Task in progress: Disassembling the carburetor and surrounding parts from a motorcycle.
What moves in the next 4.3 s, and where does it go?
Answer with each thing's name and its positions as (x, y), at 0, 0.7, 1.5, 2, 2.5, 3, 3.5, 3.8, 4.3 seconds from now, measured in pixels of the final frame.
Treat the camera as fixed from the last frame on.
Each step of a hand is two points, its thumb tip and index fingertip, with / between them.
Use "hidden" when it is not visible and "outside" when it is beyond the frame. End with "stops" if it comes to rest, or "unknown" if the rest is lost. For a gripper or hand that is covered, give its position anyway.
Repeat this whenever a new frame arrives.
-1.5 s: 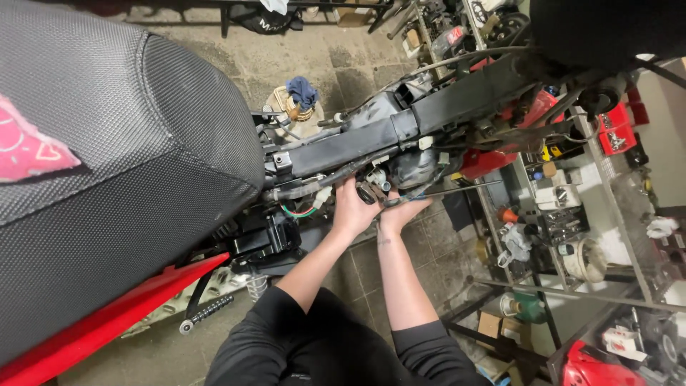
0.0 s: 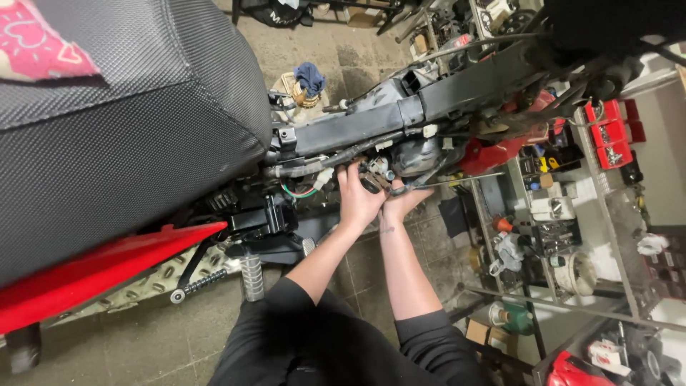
metal carburetor with wire connector: (376, 175) (373, 168) (377, 172) (379, 173) (381, 169) (375, 180) (381, 243) (392, 293) (413, 358)
blue-handled screwdriver: (445, 182) (447, 182) (446, 180) (449, 182) (451, 179) (451, 181) (440, 235) (407, 282) (397, 298)
left hand: (386, 188)/(359, 158) (382, 182)/(362, 149) (386, 184)/(361, 153) (387, 183)/(368, 154) (384, 179)/(365, 148) (381, 194)/(361, 163) (364, 257)/(384, 222) (376, 310)/(399, 277) (406, 376)/(414, 340)
right hand: (394, 168)/(421, 170) (403, 168)/(419, 172) (395, 166)/(423, 167) (405, 165)/(427, 167) (401, 160)/(430, 166) (402, 163)/(426, 166) (402, 240)/(411, 239) (388, 291)/(391, 294) (388, 308)/(384, 309)

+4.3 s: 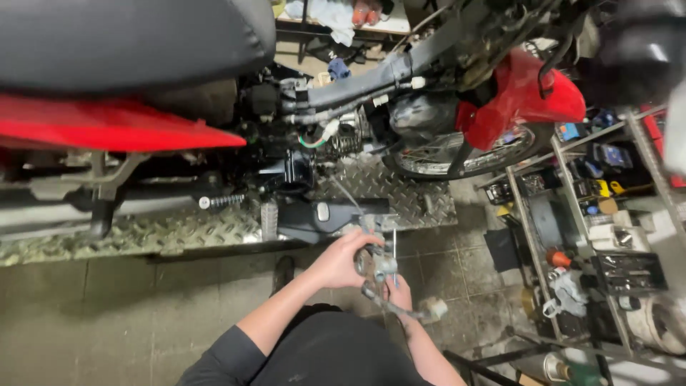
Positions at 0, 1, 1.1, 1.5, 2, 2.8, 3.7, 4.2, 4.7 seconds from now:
metal carburetor with wire connector: (377, 264) (93, 356) (38, 376) outside outside outside outside (214, 363) (340, 304)
blue-handled screwdriver: (394, 258) (204, 295) (167, 299) (25, 315) outside outside hidden hidden hidden
left hand: (370, 284)/(379, 244) (126, 362)/(69, 350) (75, 377)/(13, 368) outside outside outside outside outside/(229, 344) (343, 325)/(344, 285)
right hand: (388, 277)/(384, 278) (224, 299)/(234, 299) (199, 299)/(206, 302) (75, 301)/(67, 303) outside outside outside outside (378, 315)/(382, 311)

